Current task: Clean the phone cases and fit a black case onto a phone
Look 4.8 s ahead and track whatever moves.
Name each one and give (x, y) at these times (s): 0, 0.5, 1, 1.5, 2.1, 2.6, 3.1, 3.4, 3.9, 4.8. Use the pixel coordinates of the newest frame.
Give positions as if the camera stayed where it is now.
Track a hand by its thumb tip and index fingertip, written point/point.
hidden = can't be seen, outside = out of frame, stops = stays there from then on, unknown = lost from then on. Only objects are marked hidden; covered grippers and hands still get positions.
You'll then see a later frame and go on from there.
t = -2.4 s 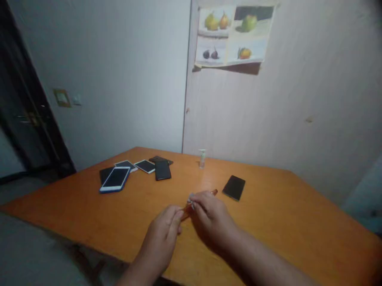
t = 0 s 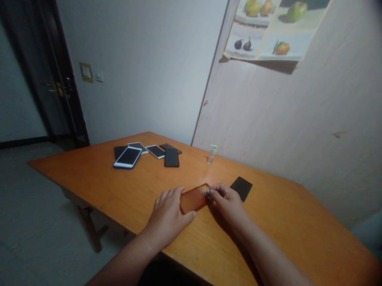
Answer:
translucent brown phone case: (195, 199) (202, 195) (192, 204) (201, 198) (206, 193) (204, 191) (209, 191) (208, 192) (208, 192) (211, 192)
crumpled white cleaning wipe: (207, 193) (188, 205) (197, 192) (213, 186) (220, 189) (208, 194) (204, 201) (227, 192) (220, 195) (231, 189)
left hand: (192, 212)/(185, 191) (192, 216)/(189, 192) (192, 217)/(190, 193) (195, 210)/(196, 186) (199, 204)/(201, 182) (199, 203)/(202, 184) (200, 204)/(203, 187) (200, 205)/(203, 188) (199, 206)/(203, 188) (199, 198)/(203, 192)
right hand: (212, 191)/(210, 194) (197, 212)/(188, 213) (200, 207)/(193, 195) (211, 194)/(207, 186) (223, 191)/(219, 187) (209, 194)/(211, 198) (209, 201)/(209, 204) (228, 193)/(228, 195) (222, 196)/(222, 197) (235, 189)/(235, 192)

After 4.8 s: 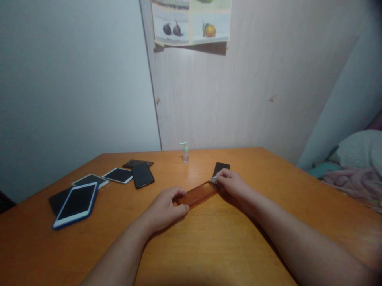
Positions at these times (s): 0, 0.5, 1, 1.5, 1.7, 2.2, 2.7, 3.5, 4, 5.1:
translucent brown phone case: (197, 195) (197, 187) (199, 187) (198, 186) (205, 180) (193, 188) (194, 186) (187, 190) (189, 192) (189, 199)
crumpled white cleaning wipe: (214, 180) (211, 173) (212, 172) (208, 175) (186, 189) (208, 171) (213, 168) (208, 178) (208, 181) (184, 201)
left hand: (187, 208)/(189, 199) (186, 196)/(191, 198) (188, 195)/(193, 196) (188, 194)/(194, 197) (188, 195)/(194, 196) (181, 188)/(184, 196) (179, 187)/(182, 192) (166, 181)/(168, 190) (171, 187)/(174, 191) (193, 216)/(182, 198)
right hand: (217, 179)/(219, 182) (213, 176)/(213, 175) (212, 176)/(212, 180) (211, 177)/(208, 180) (196, 195)/(186, 191) (208, 176)/(208, 181) (213, 169)/(214, 176) (207, 178)/(212, 189) (210, 179)/(210, 180) (188, 197)/(189, 198)

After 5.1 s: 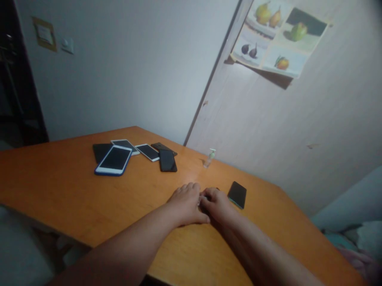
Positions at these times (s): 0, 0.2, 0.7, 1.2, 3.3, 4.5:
translucent brown phone case: (207, 202) (207, 203) (205, 204) (210, 199) (215, 204) (209, 210)
crumpled white cleaning wipe: (200, 201) (213, 191) (209, 201) (227, 205) (253, 227) (253, 227)
left hand: (207, 220)/(200, 197) (209, 222)/(200, 196) (211, 223)/(200, 200) (209, 218)/(199, 199) (206, 202)/(205, 202) (199, 205)/(202, 205)
right hand: (203, 199)/(203, 201) (215, 190)/(217, 193) (214, 201)/(215, 204) (228, 203)/(232, 211) (247, 189)/(237, 190) unknown

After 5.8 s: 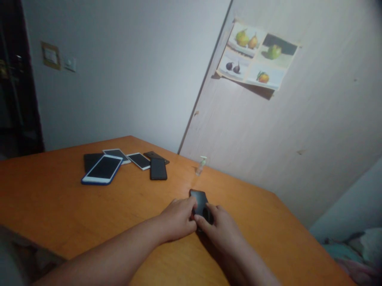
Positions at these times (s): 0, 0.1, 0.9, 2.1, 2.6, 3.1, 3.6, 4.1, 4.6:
translucent brown phone case: (199, 230) (198, 231) (205, 232) (197, 225) (195, 221) (207, 218) (219, 232) (217, 234) hidden
black smartphone: (201, 207) (201, 208) (203, 211) (199, 207) (200, 204) (216, 196) (230, 205) (229, 207) (226, 199)
left hand: (195, 221)/(196, 214) (195, 221)/(195, 213) (194, 221)/(196, 211) (197, 209)/(189, 205) unknown
right hand: (198, 218)/(203, 211) (200, 222)/(202, 210) (222, 222)/(216, 211) (207, 224)/(211, 222) (205, 225)/(209, 220) unknown

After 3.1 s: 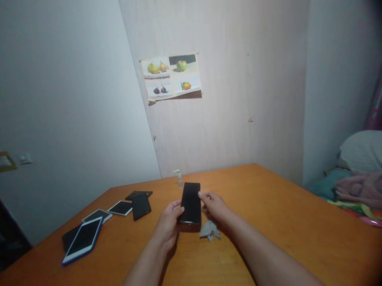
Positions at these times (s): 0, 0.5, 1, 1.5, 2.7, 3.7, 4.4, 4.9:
translucent brown phone case: (189, 227) (191, 237) (192, 239) hidden hidden hidden hidden hidden
black smartphone: (190, 203) (195, 207) (196, 209) (193, 203) (193, 203) (194, 199) (189, 206) (183, 200)
left hand: (186, 208)/(185, 203) (188, 211)/(186, 203) (188, 211)/(188, 204) (182, 206)/(190, 201) (183, 208)/(189, 207) (180, 206)/(183, 205) (171, 202)/(176, 200) (167, 201)/(172, 200)

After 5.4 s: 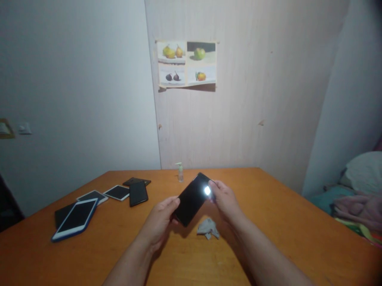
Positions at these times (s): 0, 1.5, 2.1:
black smartphone: (193, 199) (200, 229) (203, 241)
left hand: (181, 200)/(185, 202) (199, 212)/(207, 213) (205, 221)/(210, 228)
right hand: (210, 181)/(207, 186) (212, 183)/(215, 173) (210, 184)/(212, 175)

